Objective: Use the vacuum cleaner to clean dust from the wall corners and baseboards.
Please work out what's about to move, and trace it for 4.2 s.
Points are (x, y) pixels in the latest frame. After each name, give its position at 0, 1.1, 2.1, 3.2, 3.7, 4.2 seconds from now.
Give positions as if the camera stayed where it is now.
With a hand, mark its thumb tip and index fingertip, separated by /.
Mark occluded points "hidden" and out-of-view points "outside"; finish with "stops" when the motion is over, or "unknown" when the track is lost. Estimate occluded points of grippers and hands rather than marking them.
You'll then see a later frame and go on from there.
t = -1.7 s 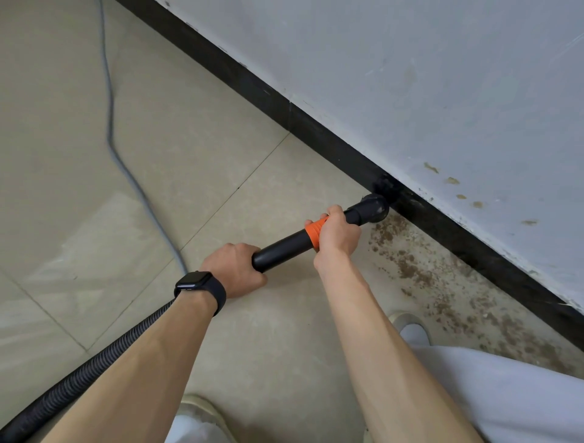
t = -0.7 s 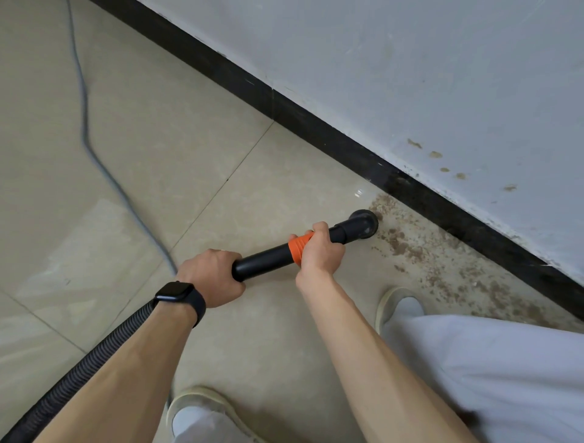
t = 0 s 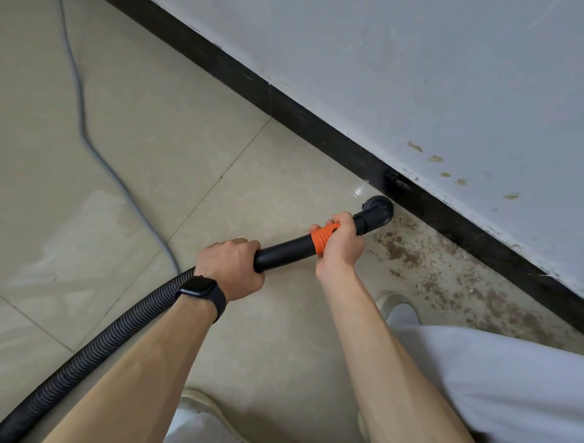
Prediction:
black vacuum hose and wand with orange collar: (318, 240) (288, 230) (309, 267) (344, 242) (286, 236) (316, 274)
left hand: (257, 266)/(254, 260) (227, 260)/(224, 257) (245, 282)/(241, 277) (277, 255)/(273, 248) (223, 262)/(219, 259) (249, 278)/(246, 272)
right hand: (329, 220)/(331, 223) (305, 209)/(302, 213) (327, 249)/(326, 254) (353, 221)/(353, 226) (304, 214)/(303, 221) (335, 254)/(335, 260)

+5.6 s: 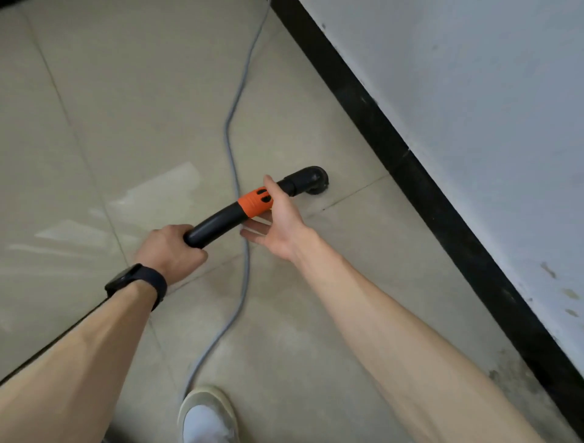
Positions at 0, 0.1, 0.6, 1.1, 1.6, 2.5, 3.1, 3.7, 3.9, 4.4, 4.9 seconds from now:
black vacuum hose and wand with orange collar: (250, 205) (263, 186) hidden hidden hidden hidden hidden hidden hidden hidden hidden
right hand: (259, 177)/(251, 194) (234, 175)/(233, 196) unknown

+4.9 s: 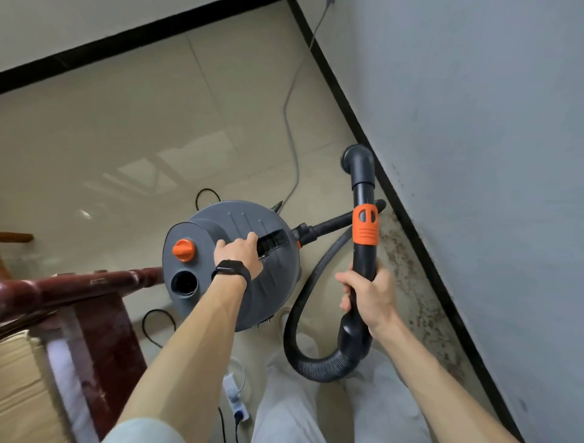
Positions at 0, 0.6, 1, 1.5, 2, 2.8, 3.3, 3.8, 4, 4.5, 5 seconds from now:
black vacuum hose and wand with orange collar: (365, 233) (441, 294) (427, 281) (390, 243) (386, 204) (375, 256) (362, 243) (361, 247) (361, 246) (369, 241) (380, 237)
grey and steel vacuum cleaner canister: (235, 265) (260, 250) stops
left hand: (254, 254)/(252, 247) (372, 270)/(379, 244) (378, 247)/(386, 230) (361, 197)/(363, 187) (336, 180)/(334, 172) (380, 242)/(373, 248) (369, 244)/(365, 243) (368, 249)/(360, 246) (366, 248)/(359, 244) (374, 243)/(369, 240) (384, 239)/(375, 236)
right hand: (336, 275)/(349, 275) (421, 308)/(423, 320) (417, 289)/(418, 299) (380, 248)/(380, 253) (378, 213)/(382, 217) (371, 274)/(374, 267) (368, 282)/(376, 278) (362, 287)/(369, 282) (363, 285)/(368, 280) (372, 278)/(375, 273) (381, 272)/(386, 268)

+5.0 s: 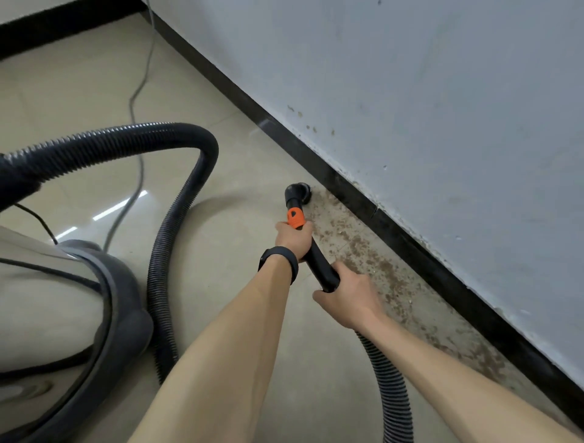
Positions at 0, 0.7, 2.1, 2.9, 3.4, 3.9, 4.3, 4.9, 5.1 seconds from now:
black vacuum hose and wand with orange collar: (297, 220) (308, 211) (303, 265) (336, 234) (334, 235) (313, 282) (326, 313) (312, 250) (293, 241)
left hand: (310, 224)/(295, 228) (319, 222)/(315, 223) (316, 277)/(300, 261) (349, 246)/(330, 235) (346, 247)/(327, 235) (326, 293)/(310, 277) (338, 323)/(317, 301) (337, 287)/(328, 291) (310, 287)/(299, 284)
right hand: (320, 293)/(329, 282) (328, 281)/(341, 270) (319, 362)/(327, 346) (348, 319)/(356, 311) (340, 321)/(350, 316) (328, 385)/(335, 369) (350, 428)/(360, 414) (311, 330)/(317, 327) (312, 307)/(310, 307)

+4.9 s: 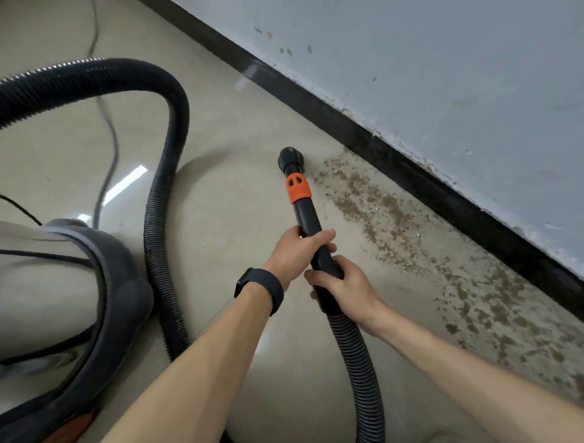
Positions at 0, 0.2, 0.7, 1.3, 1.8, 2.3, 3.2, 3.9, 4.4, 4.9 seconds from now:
black vacuum hose and wand with orange collar: (299, 193) (277, 186) (228, 263) (300, 311) (292, 297) (309, 287) (304, 231) (343, 204) (320, 198) (290, 252)
left hand: (331, 229)/(323, 235) (302, 232)/(292, 232) (223, 321)/(217, 304) (297, 408)/(290, 405) (301, 392)/(289, 372) (317, 380)/(305, 375) (323, 332)/(314, 315) (355, 303)/(336, 285) (325, 291)/(310, 273) (288, 355)/(278, 335)
right hand: (306, 276)/(315, 272) (306, 253)/(306, 254) (217, 249)/(227, 252) (282, 309)/(289, 312) (283, 287)/(288, 288) (302, 277)/(306, 277) (286, 259)/(300, 252) (330, 231)/(337, 228) (298, 219)/(315, 214) (268, 266)/(289, 254)

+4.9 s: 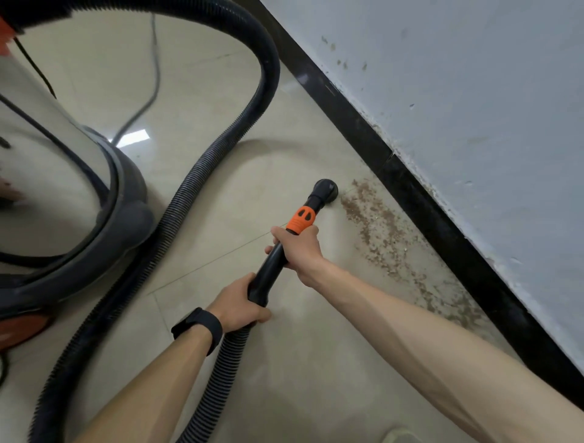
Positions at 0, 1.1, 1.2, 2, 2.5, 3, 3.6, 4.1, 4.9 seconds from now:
black vacuum hose and wand with orange collar: (298, 224) (343, 190) (339, 187) (291, 225) (298, 237) (326, 215) (345, 196) (334, 189) (300, 240)
left hand: (269, 314)/(263, 294) (318, 270)/(310, 251) (318, 266)/(309, 249) (252, 310)/(245, 291) (254, 331)/(251, 309) (300, 307)/(291, 287) (327, 286)/(319, 268) (322, 277)/(312, 262) (256, 334)/(255, 316)
right hand: (274, 230)/(293, 228) (328, 198)/(337, 199) (325, 195)/(335, 195) (264, 231)/(278, 233) (273, 244)/(282, 246) (305, 220)/(317, 223) (325, 202)/(339, 209) (317, 195)/(335, 198) (273, 253)/(277, 250)

